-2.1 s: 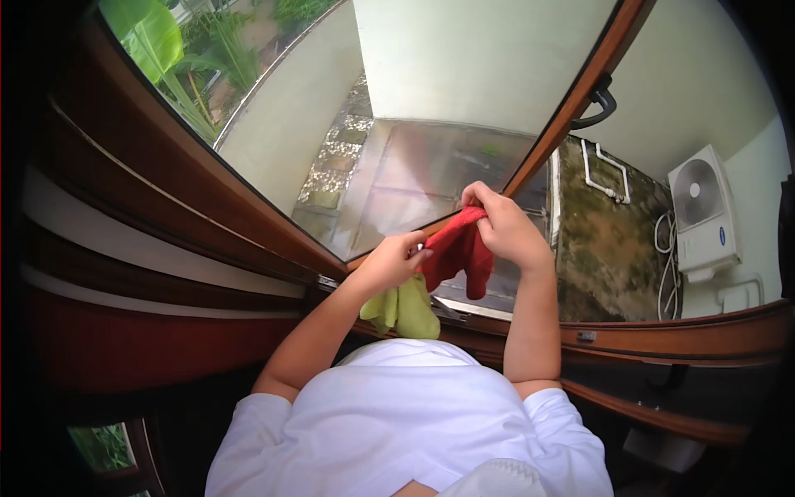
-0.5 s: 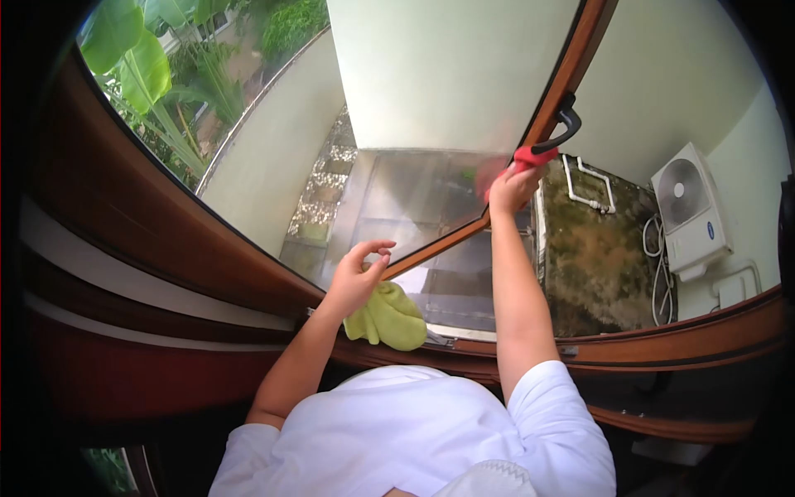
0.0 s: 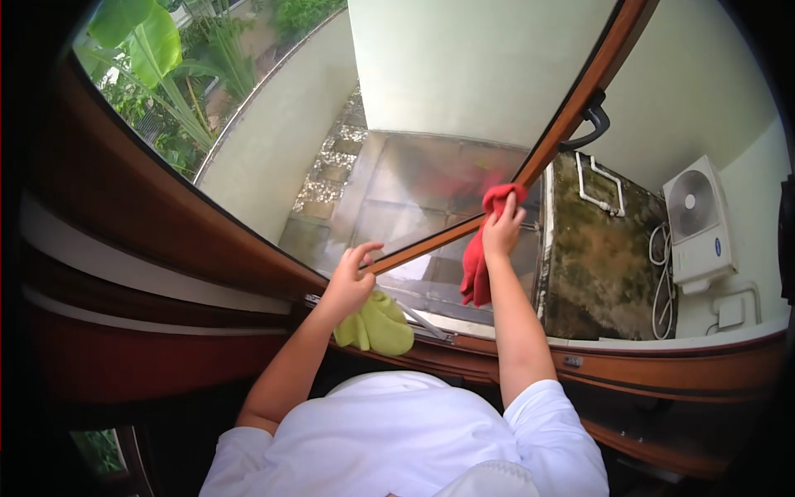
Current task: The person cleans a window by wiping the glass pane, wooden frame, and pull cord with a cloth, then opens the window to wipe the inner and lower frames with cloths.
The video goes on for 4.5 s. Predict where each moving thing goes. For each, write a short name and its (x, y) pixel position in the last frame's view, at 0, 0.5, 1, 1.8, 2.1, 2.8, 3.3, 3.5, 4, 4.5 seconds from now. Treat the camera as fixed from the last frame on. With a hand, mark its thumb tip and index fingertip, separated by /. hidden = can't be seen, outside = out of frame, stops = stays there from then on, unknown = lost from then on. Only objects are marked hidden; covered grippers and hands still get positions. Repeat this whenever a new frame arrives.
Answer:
red cloth: (486, 242) (476, 229) (481, 256) (476, 258) (454, 242) (363, 297) (345, 322) (339, 369) (188, 342) (281, 316)
lime green cloth: (376, 326) (360, 338) (355, 339) (366, 339) (359, 348) (348, 379) (348, 407) (354, 409) (309, 385) (322, 402)
left hand: (366, 275)/(381, 248) (347, 298)/(359, 269) (336, 301)/(349, 271) (354, 318)/(350, 267) (342, 330)/(330, 286) (332, 367)/(313, 329) (333, 384)/(329, 349) (346, 388)/(360, 362) (290, 350)/(301, 331) (309, 374)/(306, 341)
right hand: (494, 213)/(512, 192) (466, 230)/(474, 222) (487, 230)/(491, 211) (481, 235)/(485, 216) (432, 250)/(440, 236) (328, 293)/(323, 274) (346, 319)/(340, 300) (336, 356)/(324, 327) (196, 321)/(149, 312) (274, 309)/(270, 299)

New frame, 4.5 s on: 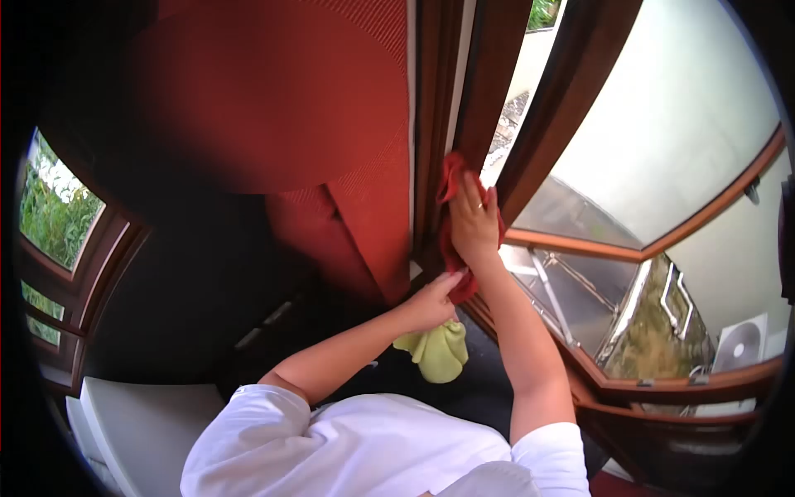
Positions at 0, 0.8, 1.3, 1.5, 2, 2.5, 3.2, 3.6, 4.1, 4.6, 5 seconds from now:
red cloth: (457, 224) (475, 288) (528, 344) (551, 371) (518, 342) (555, 365) (510, 318) (557, 359) (574, 358) (607, 390) (599, 382)
lime green cloth: (436, 348) (406, 329) (425, 344) (424, 345) (427, 345) (443, 344) (446, 342) (442, 342) (472, 353) (481, 344) (481, 341)
left hand: (446, 305)/(466, 266) (404, 296)/(416, 262) (434, 316)/(460, 295) (434, 314)/(461, 295) (434, 312)/(460, 291) (459, 312)/(486, 289) (458, 309)/(484, 286) (454, 308)/(481, 285) (486, 322)/(520, 300) (515, 320)/(544, 300) (518, 321)/(543, 298)
right hand: (456, 210)/(457, 198) (425, 258)/(435, 243) (499, 329)/(516, 324) (555, 362)/(562, 359) (488, 305)/(491, 307) (585, 363)/(597, 358) (532, 310)/(539, 312) (591, 350)/(595, 351) (614, 354)/(620, 361) (625, 378)/(631, 378) (629, 378)/(633, 377)

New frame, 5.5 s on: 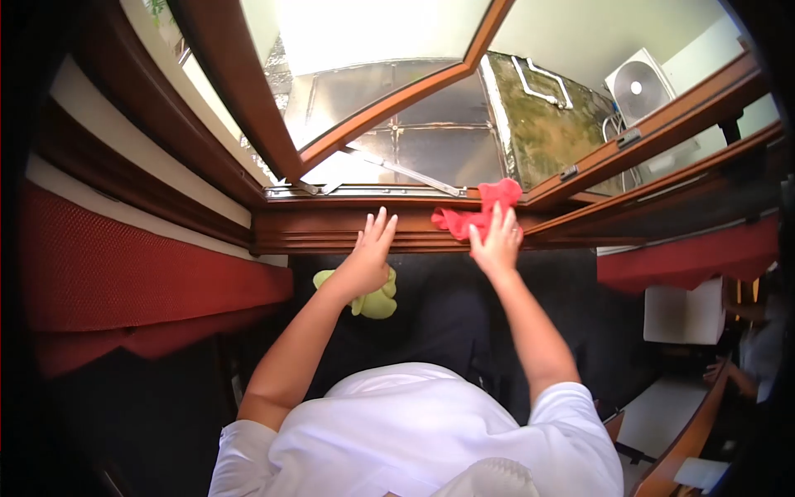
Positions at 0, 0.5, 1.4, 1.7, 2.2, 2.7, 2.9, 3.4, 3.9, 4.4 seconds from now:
red cloth: (479, 211) (400, 215) (359, 218) (339, 219) (459, 218) (321, 220) (275, 219) (402, 219) (455, 218) (333, 220)
lime green cloth: (369, 296) (341, 288) (348, 302) (354, 296) (435, 296) (326, 298) (307, 294) (352, 285) (403, 284) (349, 303)
left hand: (375, 263)/(394, 217) (391, 266)/(409, 225) (353, 261)/(352, 233) (335, 263)/(336, 231) (447, 261)/(458, 233) (321, 263)/(318, 236) (273, 262)/(270, 236) (401, 256)/(400, 233) (438, 267)/(448, 237) (328, 272)/(331, 237)
right hand: (482, 221)/(501, 205) (413, 261)/(415, 225) (370, 247)/(366, 226) (359, 248)/(351, 228) (470, 256)/(470, 226) (337, 248)/(326, 228) (287, 247)/(280, 231) (422, 248)/(414, 228) (460, 249)/(460, 223) (342, 249)/(333, 225)

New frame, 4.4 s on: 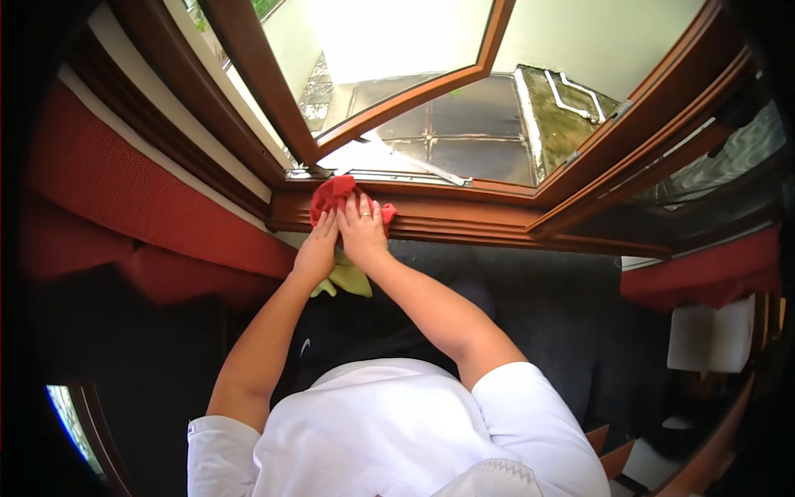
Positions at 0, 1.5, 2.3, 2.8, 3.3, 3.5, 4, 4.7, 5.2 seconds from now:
red cloth: (340, 199) (334, 198) (482, 208) (353, 199) (290, 192) (315, 197) (410, 236) (464, 256) (454, 254)
lime green cloth: (347, 278) (346, 270) (428, 263) (328, 266) (308, 263) (317, 264) (393, 301) (405, 273) (412, 278)
left hand: (331, 246)/(337, 214) (323, 243)/(330, 214) (477, 241)/(481, 219) (351, 227)/(349, 209) (287, 223)/(284, 206) (306, 230)/(306, 210) (398, 265)/(412, 238) (443, 241)/(455, 221) (435, 234)/(450, 214)
right hand: (346, 227)/(340, 204) (343, 228)/(336, 200) (487, 232)/(498, 213) (359, 221)/(366, 208) (292, 220)/(285, 199) (311, 231)/(308, 203) (426, 254)/(436, 234) (496, 240)/(500, 231) (479, 241)/(486, 226)

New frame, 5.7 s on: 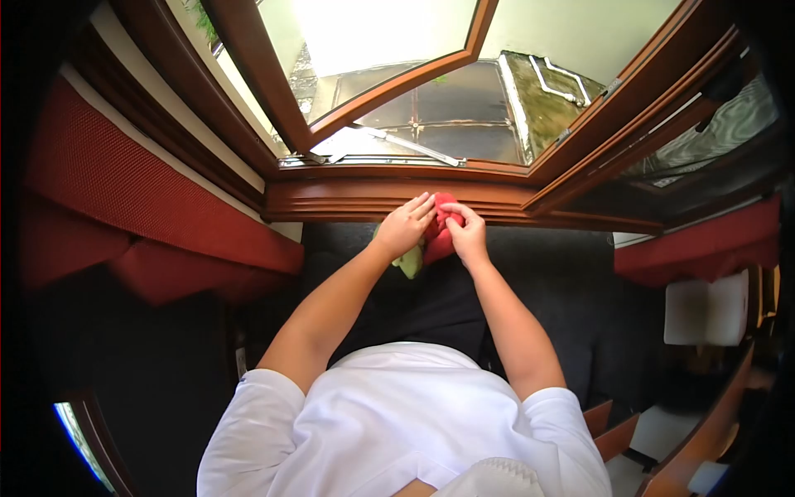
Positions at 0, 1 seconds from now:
lime green cloth: (409, 258) (377, 265)
left hand: (424, 224)/(433, 206) (389, 230)/(406, 210)
right hand: (449, 219)/(443, 208) (461, 216)/(464, 197)

